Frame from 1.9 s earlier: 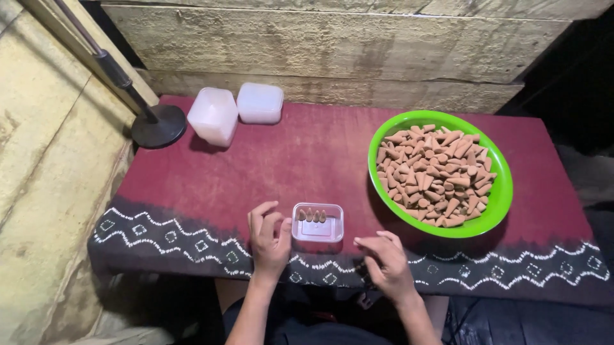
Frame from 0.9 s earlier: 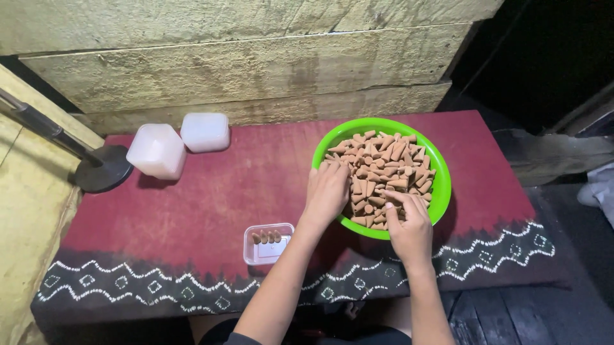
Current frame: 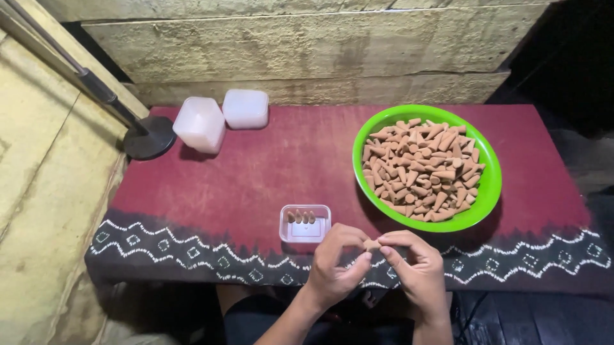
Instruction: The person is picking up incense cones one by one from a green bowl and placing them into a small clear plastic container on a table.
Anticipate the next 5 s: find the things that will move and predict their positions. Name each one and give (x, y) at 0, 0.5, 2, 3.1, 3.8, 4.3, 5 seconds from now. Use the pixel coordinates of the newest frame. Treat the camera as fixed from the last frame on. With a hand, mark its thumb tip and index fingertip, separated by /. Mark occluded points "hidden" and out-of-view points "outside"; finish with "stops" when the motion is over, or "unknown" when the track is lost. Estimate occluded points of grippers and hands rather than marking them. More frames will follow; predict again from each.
brown incense cone: (371, 245) (339, 259) (331, 256) (329, 251) (339, 234) (329, 219) (322, 219)
left hand: (369, 252)/(363, 248) (328, 259)/(321, 251) (325, 254)/(316, 248) (328, 253)/(326, 249) (314, 239)/(313, 236) (283, 226)/(284, 229) (322, 228)/(319, 216)
right hand: (380, 247)/(380, 242) (337, 270)/(336, 249) (329, 263)/(332, 256) (331, 252)/(330, 245) (342, 232)/(344, 224) (332, 216)/(335, 214) (328, 219)/(328, 212)

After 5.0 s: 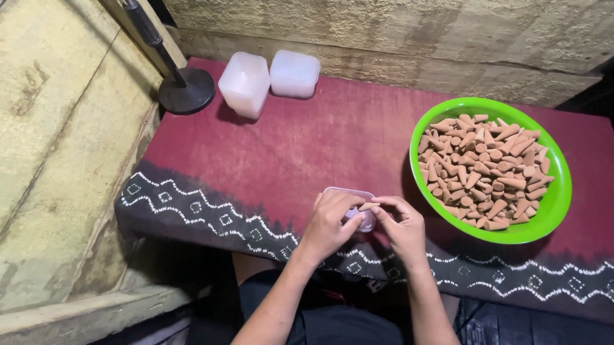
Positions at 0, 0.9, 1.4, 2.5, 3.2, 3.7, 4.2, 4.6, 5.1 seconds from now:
left hand: (368, 216)/(368, 203) (353, 236)/(336, 183) (352, 237)/(336, 183) (352, 238)/(337, 183) (353, 239)/(337, 183) (351, 237)/(338, 184) stops

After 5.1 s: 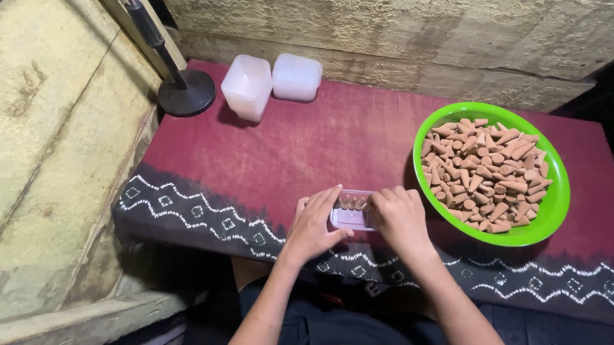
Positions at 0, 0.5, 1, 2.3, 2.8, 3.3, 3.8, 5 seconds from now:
brown incense cone: hidden hidden hidden hidden hidden (472, 227) (404, 234) (380, 233)
left hand: (356, 236)/(342, 186) (356, 236)/(341, 186) (356, 239)/(343, 187) (483, 207)/(482, 202) (491, 177)/(485, 182) (455, 221)/(464, 219) (389, 230)/(390, 225) (366, 236)/(363, 230)
right hand: (371, 209)/(374, 205) (372, 204)/(371, 199) (377, 226)/(387, 192) (519, 212)/(512, 202) (505, 209)/(502, 199) (478, 233)/(467, 219) (403, 243)/(412, 220) (378, 242)/(389, 218)

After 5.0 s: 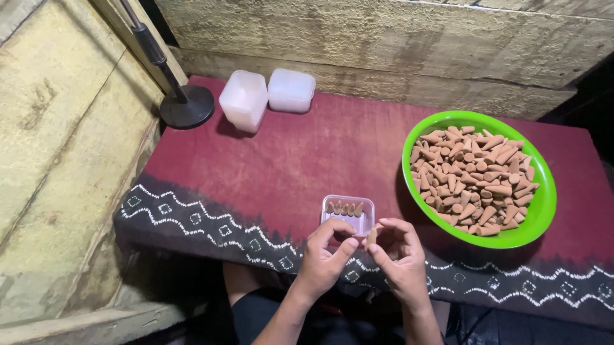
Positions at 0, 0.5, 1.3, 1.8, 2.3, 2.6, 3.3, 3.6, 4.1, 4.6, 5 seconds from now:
brown incense cone: (371, 238) (368, 245) (359, 241) (353, 245) (368, 242) (361, 246) (362, 241) (366, 234) (374, 242) (367, 244) (366, 241)
left hand: (356, 240)/(354, 235) (360, 240)/(356, 240) (345, 236)/(348, 249) (351, 234)/(351, 238) (361, 245)/(358, 247) (353, 240)/(350, 249) (360, 239)/(349, 239) (370, 241)/(362, 247) (364, 245)/(361, 243) (359, 242)/(359, 238) (363, 247)/(357, 241)
right hand: (369, 246)/(380, 223) (381, 247)/(373, 232) (370, 240)/(369, 226) (355, 252)/(353, 226) (374, 240)/(371, 237) (369, 245)/(368, 250) (365, 244)/(365, 243) (365, 246)/(373, 234) (376, 244)/(383, 236) (369, 248)/(370, 241) (373, 241)/(375, 236)

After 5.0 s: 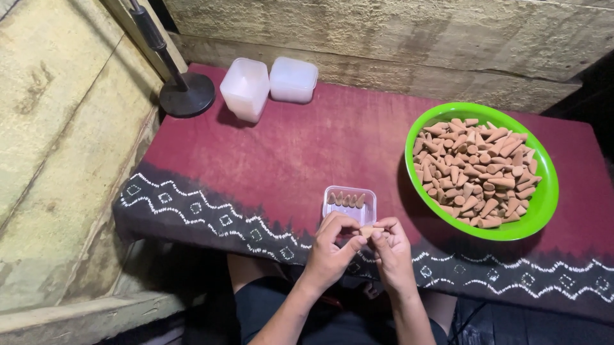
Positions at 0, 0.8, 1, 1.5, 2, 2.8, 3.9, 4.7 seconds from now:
brown incense cone: (367, 231) (366, 235) (361, 230) (361, 214) (386, 209) (334, 210) stops
left hand: (364, 237)/(359, 231) (366, 229)/(356, 231) (361, 224)/(351, 225) (327, 206)/(329, 206) (342, 230)/(331, 188) (346, 229)/(333, 187) (345, 227)/(333, 186) (316, 205)/(311, 190)
right hand: (374, 232)/(376, 227) (359, 241)/(362, 235) (366, 228)/(360, 227) (361, 220)/(357, 210) (390, 211)/(387, 194) (335, 209)/(335, 205) (337, 213)/(332, 167) (452, 228)/(451, 216)

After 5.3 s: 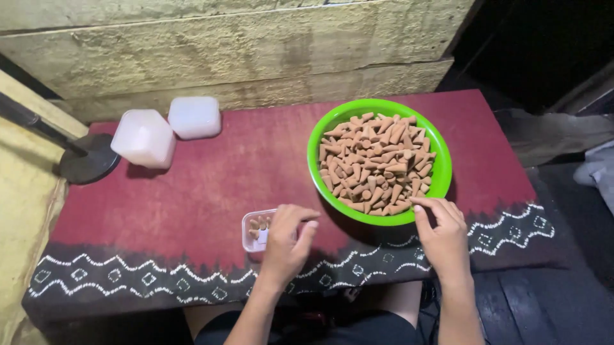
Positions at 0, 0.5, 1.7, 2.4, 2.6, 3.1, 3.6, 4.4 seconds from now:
brown incense cone: hidden hidden (337, 237) (315, 250) (298, 259) (289, 260) (279, 257) (278, 258)
left hand: (314, 221)/(319, 218) (373, 190)/(371, 179) (336, 245)/(327, 239) (299, 271)/(296, 264) (290, 267)/(291, 271) (279, 273)/(276, 264) (265, 267)/(264, 263) (268, 265)/(270, 258)
right hand: (417, 209)/(411, 201) (393, 190)/(389, 187) (342, 247)/(339, 232) (317, 257)/(327, 251) (300, 265)/(304, 251) (299, 260)/(305, 250) (297, 258)/(293, 248) (290, 262)/(291, 254)

